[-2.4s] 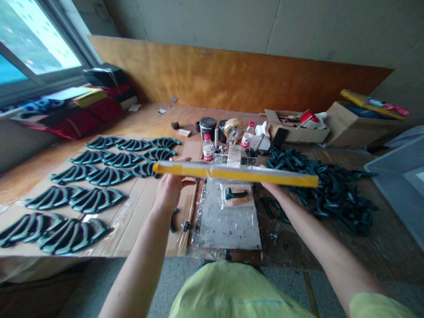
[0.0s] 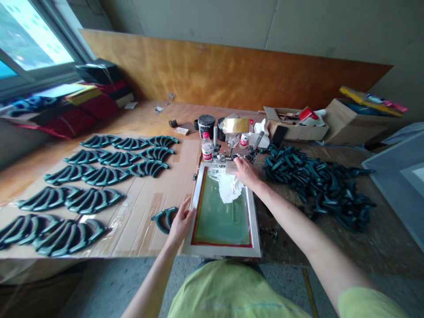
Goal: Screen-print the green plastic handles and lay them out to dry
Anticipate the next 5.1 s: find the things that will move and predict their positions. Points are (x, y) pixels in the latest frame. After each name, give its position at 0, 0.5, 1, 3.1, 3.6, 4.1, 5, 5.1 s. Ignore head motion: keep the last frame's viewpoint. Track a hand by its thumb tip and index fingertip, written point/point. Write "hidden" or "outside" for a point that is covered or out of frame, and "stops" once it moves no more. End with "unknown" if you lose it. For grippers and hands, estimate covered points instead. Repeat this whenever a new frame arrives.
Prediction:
screen-printing frame with green mesh: (223, 210) (222, 210) (223, 212) (235, 178) (223, 210) (223, 210) (237, 150) (238, 151)
small squeegee: (231, 166) (237, 188) (233, 174) (235, 155) (231, 171) (232, 187) hidden hidden
left hand: (195, 209)/(191, 200) (195, 209)/(193, 202) (194, 206)/(192, 200) (171, 164)/(189, 169) (195, 209)/(192, 201) (194, 210)/(193, 204) (180, 146)/(187, 151) (179, 148)/(187, 152)
right hand: (236, 172)/(234, 163) (241, 192)/(237, 196) (233, 180)/(228, 172) (244, 193)/(240, 188) (231, 176)/(230, 173) (237, 190)/(232, 192) (244, 190)/(243, 181) (242, 192)/(241, 184)

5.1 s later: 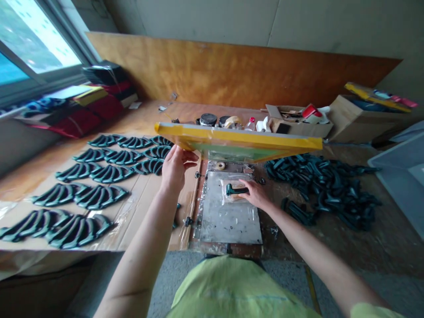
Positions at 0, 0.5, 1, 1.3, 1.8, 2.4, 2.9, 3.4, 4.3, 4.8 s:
screen-printing frame with green mesh: (236, 147) (234, 145) (234, 145) (234, 145) (230, 192) (222, 206) (224, 206) (230, 185) (243, 147) (243, 147)
small squeegee: hidden hidden hidden hidden (235, 155) (235, 186) (237, 193) (236, 155) stops
green plastic handle: (235, 190) (187, 218) (146, 232) (146, 232) stops
green plastic handle: hidden hidden (283, 196) (236, 189) hidden hidden hidden hidden (146, 229) (140, 242)
left hand: (180, 146)/(188, 150) (187, 215)/(193, 223) (154, 228)/(152, 242) (171, 172)/(175, 175) (180, 174)/(192, 177) (196, 204)/(194, 197) (196, 203)/(194, 197) unknown
right hand: (243, 190)/(242, 182) (247, 207)/(241, 205) (279, 195)/(282, 184) (244, 191)/(237, 189) (256, 173)/(251, 167) (240, 187)/(236, 189) (238, 193)/(233, 193) (257, 160)/(257, 157) (265, 201)/(263, 200) (295, 207)/(290, 203)

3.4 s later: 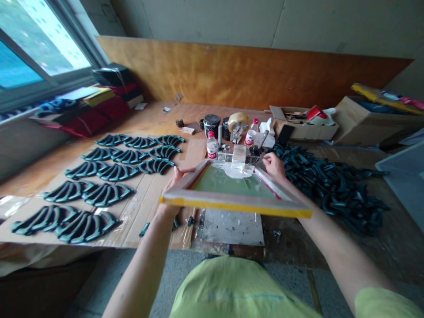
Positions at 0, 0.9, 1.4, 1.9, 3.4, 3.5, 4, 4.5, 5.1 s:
screen-printing frame with green mesh: (233, 186) (246, 148) (246, 148) (246, 148) (246, 148) (246, 148) (246, 148) (233, 193) (227, 207)
small squeegee: (238, 156) (238, 156) (238, 156) (238, 156) (238, 156) (238, 156) (238, 156) (238, 156) (237, 181)
nested bunch of green handles: (173, 215) (173, 215) (173, 215) (160, 220) (147, 182) stops
green plastic handle: hidden (150, 227) (144, 241) (145, 238) hidden hidden hidden hidden hidden
green plastic handle: hidden hidden (296, 208) hidden (241, 192) (241, 192) (234, 193) hidden hidden
right hand: (260, 161)/(259, 158) (268, 203)/(265, 202) (298, 209)/(293, 205) unknown

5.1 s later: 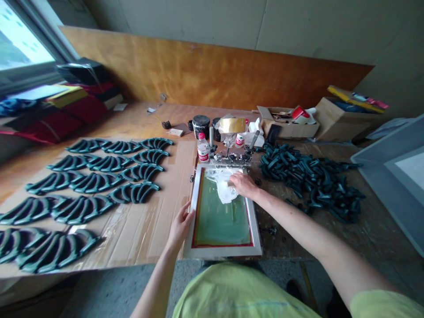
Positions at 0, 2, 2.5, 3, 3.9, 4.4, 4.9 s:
screen-printing frame with green mesh: (223, 210) (239, 153) (239, 153) (230, 202) (224, 211) (224, 211) (229, 144)
small squeegee: (232, 182) hidden hidden (229, 159) (232, 187) (229, 164) hidden
green plastic handle: hidden (165, 224) (173, 237) stops
green plastic handle: hidden (290, 207) (236, 193) hidden hidden hidden (232, 193)
left hand: (194, 210)/(191, 202) (170, 227)/(162, 240) (176, 166)/(180, 168) (176, 185)/(186, 187) (194, 214)/(191, 206) (190, 206)/(188, 199) (176, 154)/(186, 157)
right hand: (234, 185)/(232, 185) (288, 202)/(285, 198) (241, 194)/(235, 192) (250, 186)/(243, 182) (236, 191)/(232, 193) (234, 165)/(230, 151) (237, 194)/(236, 191)

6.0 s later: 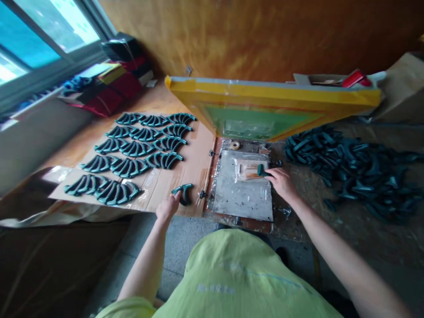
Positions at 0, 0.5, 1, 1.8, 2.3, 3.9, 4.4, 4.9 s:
screen-printing frame with green mesh: (262, 110) (250, 113) (244, 144) (238, 183) (238, 184) (257, 111) (257, 111) (242, 176)
small squeegee: hidden hidden (251, 137) (254, 162) (248, 144) hidden hidden (250, 135)
green plastic handle: (263, 171) (247, 169) hidden hidden hidden hidden (170, 197) (170, 197)
green plastic handle: hidden hidden hidden hidden hidden (298, 178) (246, 169) hidden
right hand: (268, 177)/(265, 173) (251, 173)/(245, 170) (276, 150)/(273, 139) (255, 168)/(253, 170) (250, 149)/(245, 134) (295, 182)/(295, 180) (248, 173)/(245, 169) (270, 160)/(275, 157)

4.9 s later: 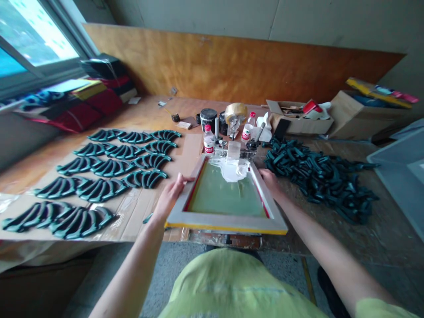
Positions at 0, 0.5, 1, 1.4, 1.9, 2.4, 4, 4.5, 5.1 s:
screen-printing frame with green mesh: (227, 192) (222, 198) (222, 196) (223, 198) (238, 149) (255, 142) stops
small squeegee: (233, 151) (235, 166) (240, 180) (237, 173) hidden hidden (244, 140) stops
green plastic handle: hidden hidden hidden hidden (236, 184) (212, 196) hidden hidden (243, 164)
heap of green plastic handles: (321, 178) (321, 178) (321, 178) (321, 178) (321, 178) (321, 178) (321, 178) (315, 170) (316, 173)
left hand: (185, 177)/(194, 179) (198, 201)/(195, 194) (197, 201)/(195, 195) (197, 199)/(194, 192) (173, 143)/(191, 148) (206, 197)/(212, 206) (331, 198)/(334, 187) (338, 186)/(341, 173) (308, 181)/(311, 170)
right hand: (253, 174)/(257, 171) (236, 169)/(234, 168) (240, 183)/(238, 185) (235, 178)/(230, 172) (251, 171)/(251, 168) (217, 203)/(216, 200) (382, 201)/(379, 202) (362, 186)/(346, 186) (334, 181)/(328, 178)

